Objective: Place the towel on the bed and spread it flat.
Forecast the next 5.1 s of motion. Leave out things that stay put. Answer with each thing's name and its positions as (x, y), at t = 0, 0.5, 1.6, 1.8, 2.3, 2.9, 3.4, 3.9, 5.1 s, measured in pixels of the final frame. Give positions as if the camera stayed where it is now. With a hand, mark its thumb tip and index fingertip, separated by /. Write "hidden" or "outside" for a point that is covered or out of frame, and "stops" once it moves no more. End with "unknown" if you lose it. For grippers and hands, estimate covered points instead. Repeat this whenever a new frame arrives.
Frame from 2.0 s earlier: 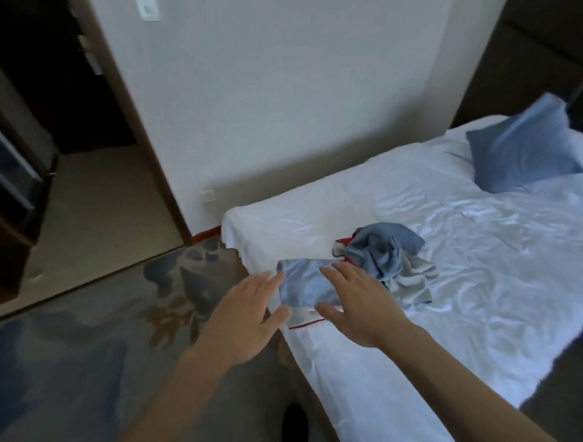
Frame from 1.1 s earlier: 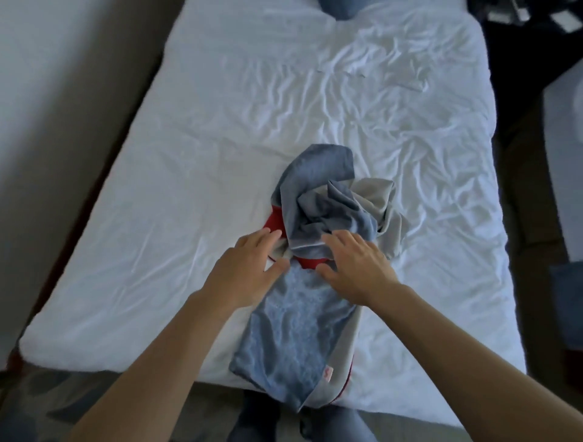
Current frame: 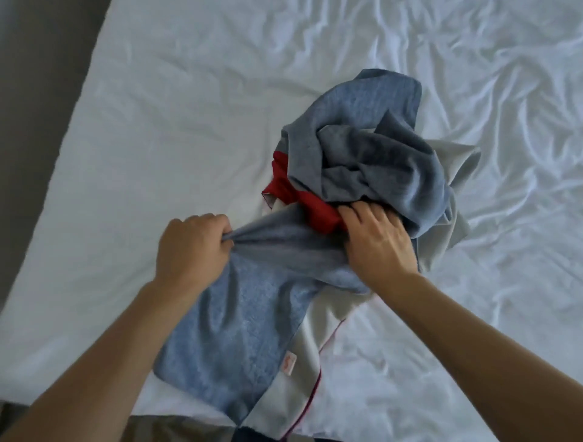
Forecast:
blue-gray towel with red border: (342, 191) (331, 203) (400, 196) (401, 194) (462, 195) (466, 197) (481, 156) (482, 208) (456, 194)
left hand: (222, 240)/(223, 241) (288, 215)/(278, 192) (534, 229)/(552, 199) (515, 224)/(540, 185) (493, 195)/(505, 153) (490, 185)/(467, 135) (573, 184)/(554, 186) (506, 195)/(507, 179) outside
right hand: (355, 233)/(347, 212) (371, 222)/(367, 221) outside (576, 237)/(582, 213) (572, 229)/(577, 231) outside (557, 203)/(558, 156) outside outside

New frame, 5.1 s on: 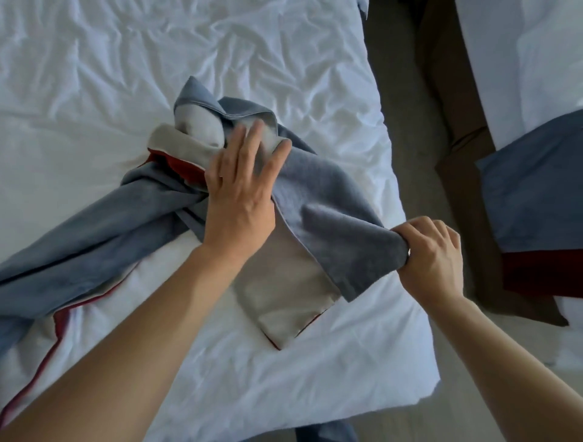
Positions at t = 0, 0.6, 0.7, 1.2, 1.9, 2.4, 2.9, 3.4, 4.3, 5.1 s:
blue-gray towel with red border: (196, 178) (247, 188) (246, 189) (239, 188) (217, 193) (218, 204) (211, 217) (227, 217) (248, 225) (277, 230)
left hand: (255, 190)/(280, 145) (315, 214)/(321, 207) (322, 210)/(322, 205) (308, 204)/(312, 204) (290, 189)/(305, 178) (281, 228)/(293, 224) (279, 253)/(282, 254) (335, 226)/(347, 191) (376, 246)/(373, 244) (423, 270)/(413, 266)
right hand: (391, 248)/(389, 235) (318, 224)/(329, 209) (326, 214)/(329, 213) (362, 246)/(361, 242) (391, 269)/(388, 278) (332, 250)/(332, 255) (313, 251)/(317, 263) (289, 315)/(304, 325) (403, 281)/(401, 289) (445, 252)/(427, 258)

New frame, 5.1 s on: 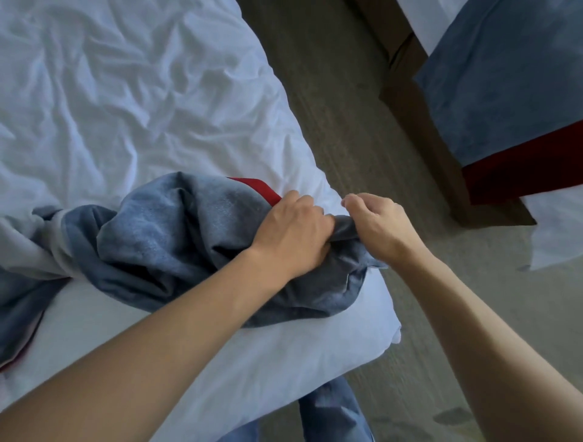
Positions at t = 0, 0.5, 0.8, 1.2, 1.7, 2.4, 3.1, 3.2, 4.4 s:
blue-gray towel with red border: (146, 242) (144, 234) (140, 233) (141, 231) (139, 235) (142, 248) (138, 240) (135, 240) (155, 208)
left hand: (332, 230)/(324, 228) (339, 215)/(345, 221) (336, 224)/(338, 222) (327, 194)/(329, 189) (309, 207)/(301, 200) (318, 242)/(300, 236) (301, 173)/(304, 163) (306, 184)/(317, 174) (324, 132)/(306, 129)
right hand: (351, 202)/(341, 213) (369, 231)/(358, 206) (361, 215)/(355, 188) (360, 207)/(356, 199) (369, 218)/(376, 234) (330, 169)/(340, 179) (342, 168)/(333, 164) (353, 160)/(346, 155) (343, 180)/(350, 170)

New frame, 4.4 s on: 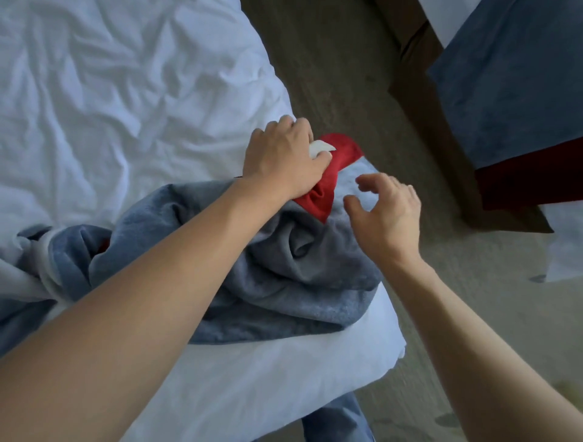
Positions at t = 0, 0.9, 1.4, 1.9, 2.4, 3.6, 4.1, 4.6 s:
blue-gray towel with red border: (146, 228) (172, 282) (152, 266) (201, 248) (186, 255) (20, 310) (66, 348) (64, 370)
left hand: (329, 144)/(309, 139) (241, 149)/(219, 120) (337, 327)/(330, 301) (394, 271)/(390, 271) (325, 279)/(335, 274) (52, 384)/(57, 365) (42, 303)/(31, 282) (15, 401)/(25, 401)
right hand: (348, 195)/(356, 183) (307, 233)/(317, 202) (362, 279)/(361, 264) (399, 281)/(401, 273) (371, 286)/(370, 277) (68, 292)/(97, 271) (105, 365)/(99, 354) (71, 331)/(98, 315)

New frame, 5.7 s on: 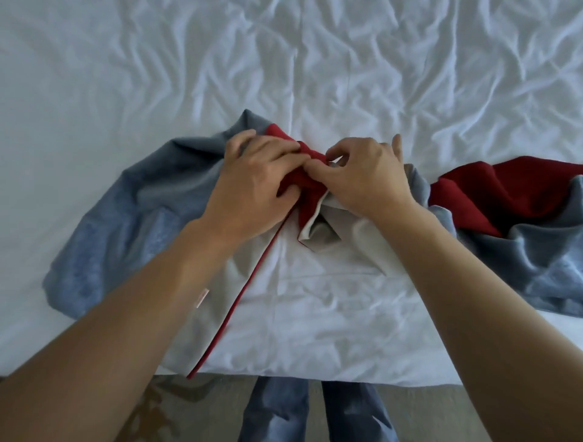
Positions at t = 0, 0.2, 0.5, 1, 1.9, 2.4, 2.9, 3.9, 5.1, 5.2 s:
blue-gray towel with red border: (319, 205) (300, 194) (293, 192) (281, 172) (290, 202) (284, 205) (286, 220) (284, 212) (285, 206) (283, 205)
left hand: (295, 182)/(306, 154) (239, 189)/(218, 142) (220, 180)/(192, 141) (155, 95)/(166, 88) (226, 163)/(228, 149) (219, 164)/(213, 155) (210, 173)/(220, 151) (201, 154)/(197, 137) (76, 131)/(80, 141) (69, 130)/(73, 141)
right hand: (310, 152)/(326, 155) (320, 166)/(310, 156) (330, 186)/(316, 164) (327, 167)/(313, 126) (271, 176)/(293, 115) (260, 165)/(257, 133) (254, 190)/(249, 149) (246, 157)/(249, 149) (237, 161)/(244, 148) (229, 161)/(240, 152)

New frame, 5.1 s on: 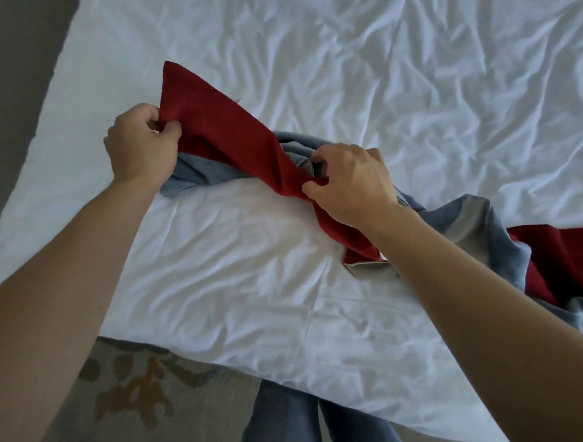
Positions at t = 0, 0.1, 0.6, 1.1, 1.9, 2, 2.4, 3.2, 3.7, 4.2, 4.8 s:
blue-gray towel with red border: (342, 228) (340, 227) (306, 156) (318, 197) (316, 195) (309, 192) (301, 181) (223, 178) (203, 168) (219, 170) (255, 189)
left hand: (172, 123)/(171, 131) (167, 121)/(165, 130) (100, 66)/(105, 77) (124, 79)/(127, 81) (191, 121)/(167, 86) (197, 121)/(166, 84) (149, 123)/(142, 107) (95, 151)/(88, 155) (56, 168)/(68, 151) (168, 81)/(206, 54) (160, 139)/(155, 139)
right hand: (307, 177)/(316, 166) (301, 176)/(312, 170) (289, 194)/(290, 196) (259, 240)/(251, 236) (228, 166)/(234, 136) (219, 159)/(226, 144) (233, 137)/(238, 130) (190, 82)/(208, 100) (210, 83)/(214, 96) (200, 83)/(196, 87) (188, 162)/(187, 161)

